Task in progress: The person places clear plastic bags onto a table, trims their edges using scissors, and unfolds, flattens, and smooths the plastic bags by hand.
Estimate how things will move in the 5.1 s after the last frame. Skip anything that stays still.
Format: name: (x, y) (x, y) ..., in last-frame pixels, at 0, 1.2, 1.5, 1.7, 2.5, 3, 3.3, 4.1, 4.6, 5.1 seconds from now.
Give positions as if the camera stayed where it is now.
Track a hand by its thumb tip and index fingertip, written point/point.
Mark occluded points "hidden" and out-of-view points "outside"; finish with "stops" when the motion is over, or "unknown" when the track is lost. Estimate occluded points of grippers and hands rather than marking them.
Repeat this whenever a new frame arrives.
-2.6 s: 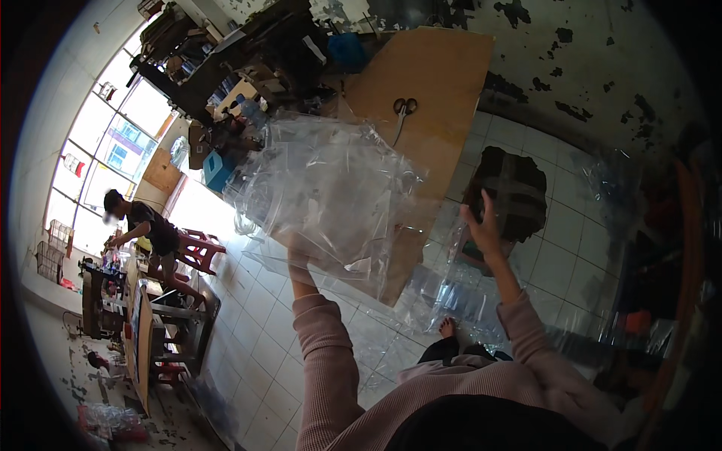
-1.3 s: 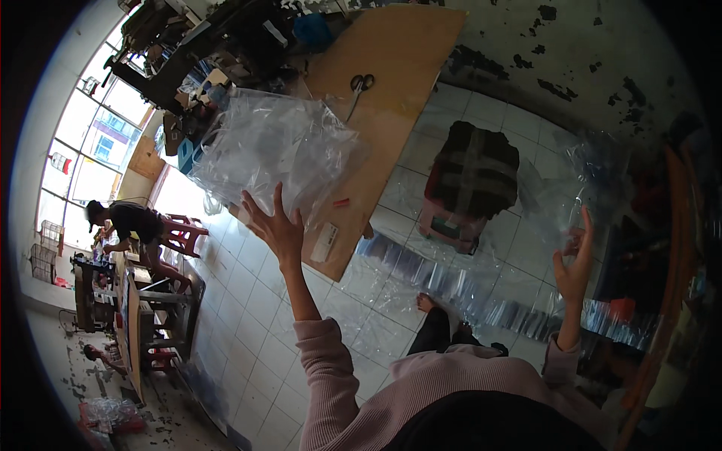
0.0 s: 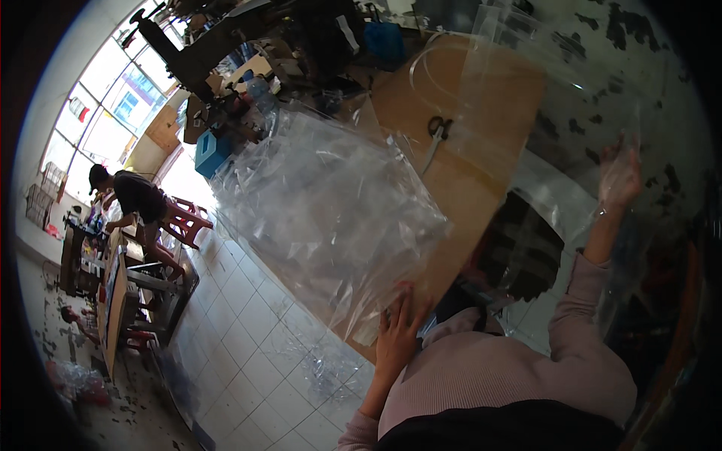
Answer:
clear plastic bag with handles: (547, 113) (472, 109) (472, 109) (472, 109) (472, 109) (472, 109) (472, 109) (472, 109) (472, 109) (424, 121)
left hand: (409, 326)/(427, 296) (422, 368)/(422, 348) (417, 365)/(436, 341) (420, 365)/(435, 343) (420, 345)/(407, 339) (414, 344)/(399, 335) (412, 334)/(401, 335) (421, 315)/(410, 329) (428, 295)/(426, 288) (436, 291)/(433, 287)
right hand: (631, 151)/(627, 131) (514, 255)/(511, 238) (519, 239)/(517, 224) (509, 214)/(507, 201) (517, 195)/(512, 190) (514, 193)/(510, 189) (518, 194)/(515, 191) (517, 209)/(517, 209) (560, 78)/(558, 76) (442, 149)/(421, 146)

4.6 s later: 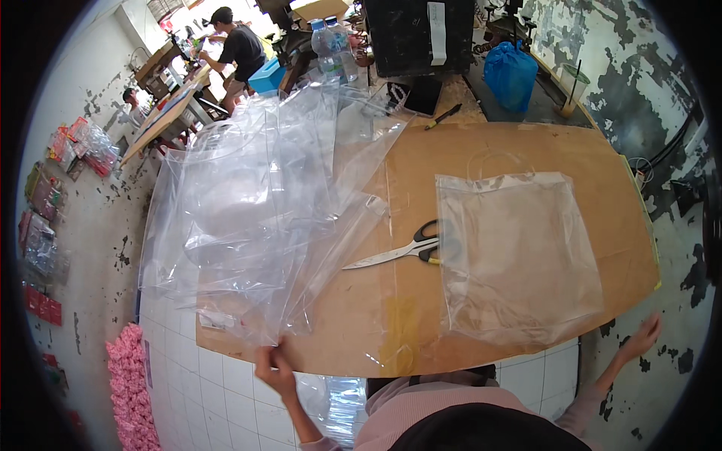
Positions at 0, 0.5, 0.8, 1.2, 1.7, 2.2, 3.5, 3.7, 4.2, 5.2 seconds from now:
clear plastic bag with handles: (516, 257) (459, 211) (508, 283) (517, 289) (524, 288) (544, 283) (453, 258) (456, 253) (453, 260) (446, 291)
black-handled scissors: (411, 248) (411, 248) (411, 248) (418, 224) (479, 114) stops
left hand: (274, 346)/(278, 342) (278, 353)/(284, 347) (274, 355)/(280, 348) (274, 356)/(279, 348) (272, 352)/(276, 345) (261, 334)/(269, 330) (366, 231)/(361, 211) (361, 265)/(361, 244) (380, 337)/(362, 300) (486, 207)/(492, 195)
right hand: (655, 315)/(656, 309) (416, 266)/(404, 239) (443, 298)/(445, 274) (426, 218)/(419, 211) (520, 185)/(519, 169) (599, 215)/(596, 207) (530, 281)/(534, 257) (535, 280)/(534, 264) (544, 276)/(531, 276) (517, 240)/(507, 237)

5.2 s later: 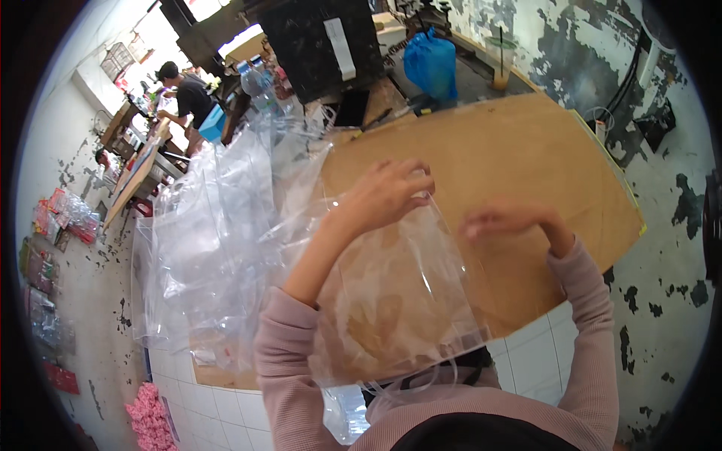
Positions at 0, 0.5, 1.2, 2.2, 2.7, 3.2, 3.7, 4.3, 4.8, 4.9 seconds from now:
clear plastic bag with handles: (395, 293) (406, 275) (387, 269) (392, 286) stops
black-handled scissors: (411, 109) (417, 115) (502, 208) (500, 309) (508, 337) (495, 342) (496, 343) (499, 349) (493, 331) (491, 329)
left hand: (421, 203)/(425, 189) (431, 191)/(426, 183) (450, 314)/(438, 255) (473, 340)/(481, 322) (476, 347)/(488, 331) stops
right hand: (466, 227)/(458, 226) (442, 118)/(426, 104) (508, 229)/(502, 214) (511, 335)/(504, 305) (504, 378)/(514, 355) (491, 374)/(503, 356) (493, 372)/(503, 359) (497, 376)/(504, 363) (490, 359)/(499, 336) (490, 359)/(499, 333)

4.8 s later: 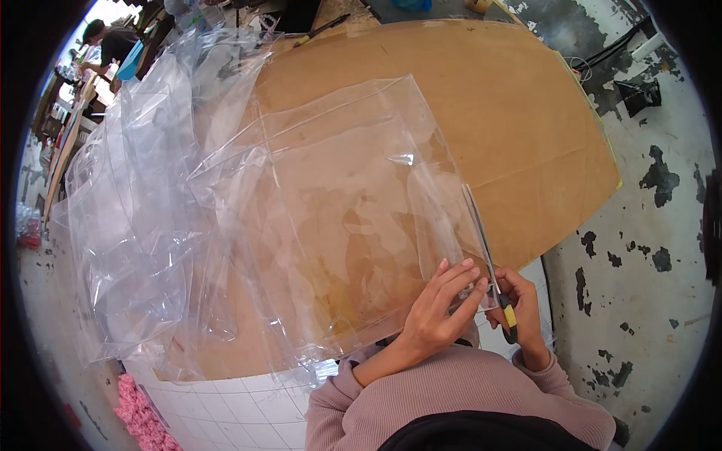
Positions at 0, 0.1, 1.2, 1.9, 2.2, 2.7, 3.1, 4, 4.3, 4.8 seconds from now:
black-handled scissors: (494, 280) (492, 277) (494, 275) (486, 241) (486, 237) (498, 260) (486, 222) (495, 220) (487, 215) (473, 194)
left hand: (463, 296)/(484, 279) (465, 294)/(483, 279) (464, 302)/(486, 287) (470, 307)/(487, 293) (473, 305)/(486, 295) (469, 309)/(487, 296) stops
right hand: (479, 305)/(486, 278) (479, 305)/(485, 274) (485, 299)/(491, 279) (477, 260)/(487, 247) (479, 259)/(487, 248) (488, 287)/(498, 267) (481, 249)/(494, 233) (488, 250)/(498, 238) (487, 246)/(498, 230) (476, 228)/(488, 211)

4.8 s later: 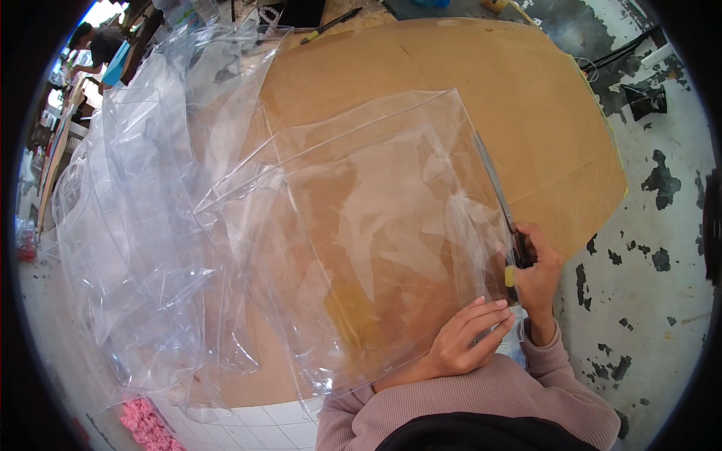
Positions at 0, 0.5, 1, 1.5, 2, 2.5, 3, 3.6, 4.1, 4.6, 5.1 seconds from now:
clear plastic bag with handles: (363, 239) (363, 238) (373, 253) (377, 256) (429, 242) (491, 252) (508, 240) (488, 241) (477, 235) (472, 232) (465, 231)
black-handled scissors: (510, 223) (511, 218) (537, 153) (543, 159) stops
left hand: (490, 326)/(511, 315) (490, 325)/(510, 315) (498, 351)/(510, 319) (313, 346)/(289, 339) (333, 346)/(344, 313) (434, 334)/(414, 291) (469, 353)/(453, 295) (433, 346)/(421, 303) (418, 338)/(408, 301) (414, 339)/(378, 304) (423, 359)/(382, 282)
right hand: (499, 245)/(512, 229) (502, 238)/(514, 225) (539, 165)/(544, 156) (499, 246)/(488, 248) (536, 219)/(522, 223) (477, 379)/(510, 342) (480, 350)/(494, 347) (527, 327)/(534, 330) (510, 320)/(520, 324) (482, 323)/(495, 326) (421, 345)/(428, 338)

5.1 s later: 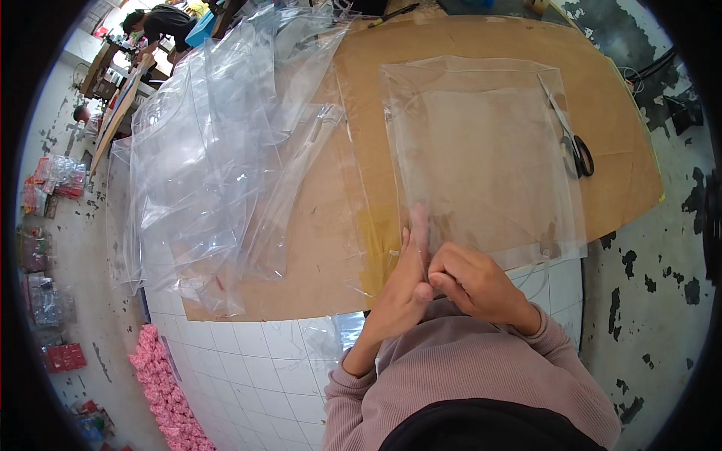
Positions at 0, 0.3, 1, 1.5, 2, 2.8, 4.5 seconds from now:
clear plastic bag with handles: (485, 169) (479, 169) (470, 171) (457, 170) (455, 165) (458, 148) (450, 124)
left hand: (435, 279)/(412, 212) (416, 293)/(390, 241) (409, 266)/(393, 236) (396, 252)/(396, 228) (442, 192)/(433, 137) (378, 126)/(355, 105) (350, 57)/(358, 53)
right hand: (437, 275)/(445, 271) (551, 206)/(551, 191) (551, 212)/(557, 177) (531, 211)/(544, 174) (526, 190)/(534, 144) (521, 114)/(536, 91) (527, 50)/(516, 57)

